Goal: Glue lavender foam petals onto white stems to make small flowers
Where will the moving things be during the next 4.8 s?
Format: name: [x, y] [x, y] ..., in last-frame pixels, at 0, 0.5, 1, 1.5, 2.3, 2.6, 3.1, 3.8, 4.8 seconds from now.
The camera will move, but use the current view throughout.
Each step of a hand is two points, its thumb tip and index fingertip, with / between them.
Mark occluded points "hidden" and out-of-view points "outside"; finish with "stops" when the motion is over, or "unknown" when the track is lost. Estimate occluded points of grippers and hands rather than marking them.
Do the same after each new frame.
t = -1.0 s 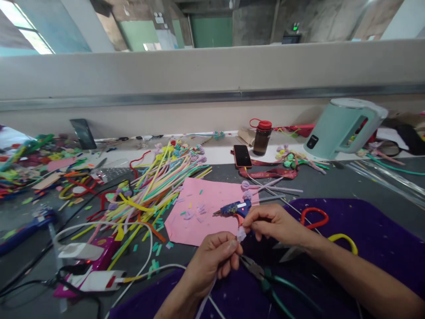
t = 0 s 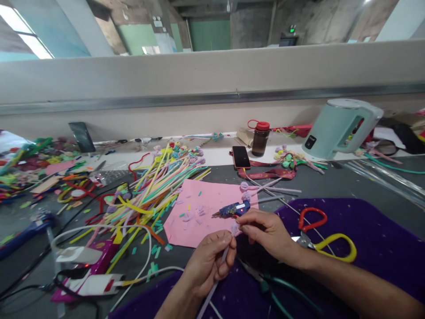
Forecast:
long lavender stem with flower tip: [221, 265] [221, 263] [221, 263] [221, 264] [221, 264] [221, 263] [223, 264] [212, 261] [216, 265]
left hand: [231, 234]/[234, 246] [231, 233]/[233, 243] [230, 233]/[233, 243] [229, 233]/[232, 247] [229, 232]/[232, 245] [228, 232]/[232, 244] [230, 235]/[233, 249] [217, 227]/[223, 235] [224, 229]/[228, 238]
right hand: [243, 228]/[236, 226] [244, 229]/[234, 226] [245, 228]/[234, 223] [245, 222]/[242, 226] [244, 228]/[235, 227] [246, 224]/[236, 221] [238, 243]/[238, 243] [262, 207]/[274, 218] [271, 198]/[269, 203]

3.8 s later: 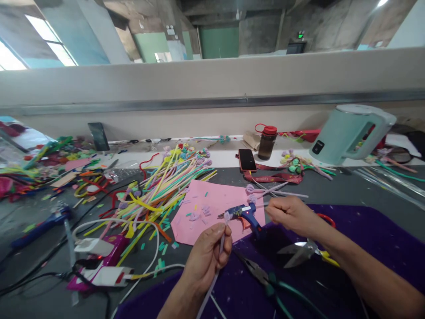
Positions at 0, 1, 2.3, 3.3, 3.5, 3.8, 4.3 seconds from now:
long lavender stem with flower tip: [218, 260] [222, 264] [220, 274] [223, 288] stops
left hand: [224, 226]/[229, 234] [231, 229]/[234, 238] [238, 240]/[235, 247] [250, 255]/[247, 263] [250, 255]/[246, 263] [250, 254]/[246, 261] [248, 251]/[246, 259]
right hand: [269, 209]/[280, 221] [277, 202]/[275, 206] [264, 216]/[252, 218] [260, 237]/[246, 240] [261, 239]/[247, 244] stops

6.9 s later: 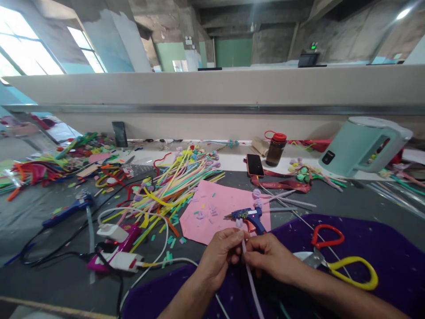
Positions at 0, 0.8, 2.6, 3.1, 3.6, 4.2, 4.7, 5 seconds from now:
long lavender stem with flower tip: [248, 267] [253, 276] [234, 278] [241, 278] [249, 285] [243, 276] [240, 269] [241, 267]
scissors with red and yellow handles: [317, 259] [317, 259] [349, 251] [353, 238] [356, 229] stops
left hand: [244, 234]/[249, 240] [248, 239]/[247, 245] [236, 227]/[233, 233] [251, 249]/[245, 248] [261, 263]/[256, 263] [254, 249]/[249, 253] [249, 243]/[244, 247] [249, 245]/[244, 247]
right hand: [246, 259]/[250, 268] [249, 259]/[254, 270] [374, 267]/[371, 269] unknown

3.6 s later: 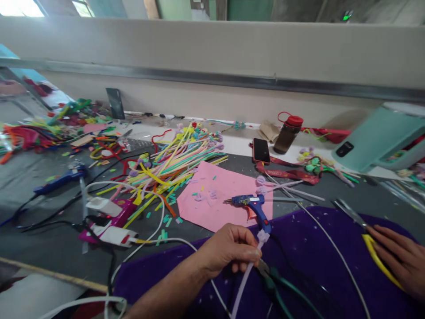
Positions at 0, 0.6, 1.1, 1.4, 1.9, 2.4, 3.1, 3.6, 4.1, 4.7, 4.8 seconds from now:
long lavender stem with flower tip: [246, 276] [241, 266] [238, 258] [239, 257] [238, 256] [239, 251] [236, 256] [235, 259] [233, 268] [228, 289] [225, 288]
bunch of finished lavender flowers: [264, 184] [264, 184] [264, 182] [265, 177] [237, 158] [224, 172] [221, 172] stops
left hand: [262, 255]/[255, 253] [256, 240]/[249, 242] [251, 233]/[244, 236] [250, 235]/[244, 236] [249, 238]/[243, 239] [248, 239]/[243, 239] [247, 233]/[242, 235] [245, 230]/[241, 233] [245, 236]/[242, 238] [240, 268]/[244, 259] [236, 267]/[242, 258]
right hand: [381, 257]/[360, 242] [362, 232]/[356, 221] [277, 184]/[274, 183] [278, 179]/[276, 180] [251, 155]/[248, 156] [233, 162]/[229, 163] [267, 194]/[259, 184] [280, 222]/[276, 221] [278, 219]/[274, 217] [221, 198]/[220, 200] [216, 197]/[214, 199]

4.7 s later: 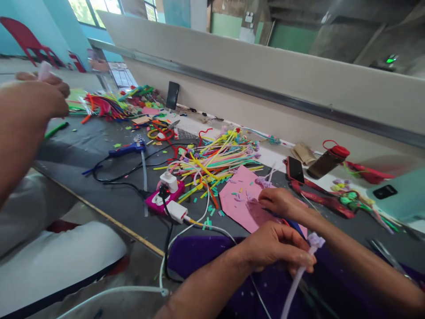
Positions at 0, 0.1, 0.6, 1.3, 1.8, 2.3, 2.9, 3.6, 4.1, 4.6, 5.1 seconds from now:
long lavender stem with flower tip: [297, 279] [296, 277] [292, 264] [292, 258] [290, 257] [290, 260] [292, 264] [281, 254] [284, 253] [287, 256] [288, 258]
small lavender petal: hidden hidden hidden hidden hidden hidden hidden [259, 186] [291, 220] [289, 218] [290, 217]
left hand: [316, 263]/[311, 259] [314, 261]/[310, 257] [305, 248]/[303, 245] [305, 247]/[301, 243] [303, 244]/[298, 242] [302, 238]/[297, 240] [306, 243]/[301, 245] [292, 223]/[289, 229] [289, 214]/[287, 225] stops
right hand: [263, 201]/[260, 203] [258, 199]/[254, 200] [239, 178]/[236, 174] [243, 186]/[241, 186] [241, 182]/[238, 183] [254, 187]/[249, 187] [256, 187]/[250, 187] [263, 189]/[260, 191] [298, 220]/[299, 226] [292, 217]/[292, 221] [296, 218]/[291, 220]

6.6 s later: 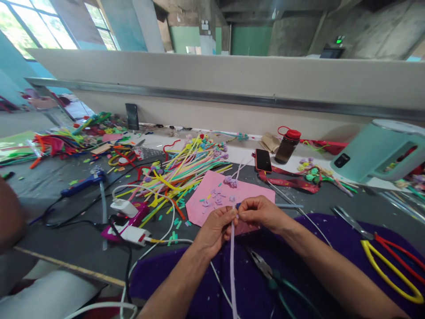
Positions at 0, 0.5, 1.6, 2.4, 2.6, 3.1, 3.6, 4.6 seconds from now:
long lavender stem with flower tip: [232, 255] [233, 266] [226, 254] [216, 255] [215, 252] [220, 250] stops
blue glue gun with orange trigger: [238, 206] [254, 209] [282, 195] [268, 194] [269, 198] [269, 207] [265, 209] [262, 213]
small lavender petal: [236, 214] [235, 214] [228, 216] [217, 236] [215, 232] [221, 225] stops
left hand: [237, 210]/[236, 220] [235, 207]/[234, 216] [224, 211]/[224, 217] [213, 225]/[212, 234] [212, 221]/[211, 231] [217, 217]/[218, 223] [220, 218]/[221, 223] [221, 216]/[222, 222]
right hand: [240, 216]/[243, 219] [267, 207]/[269, 215] [286, 216]/[277, 207] [272, 220]/[263, 212] [273, 225]/[262, 216] [275, 230]/[270, 247] [271, 233]/[267, 243] [270, 235]/[263, 236]

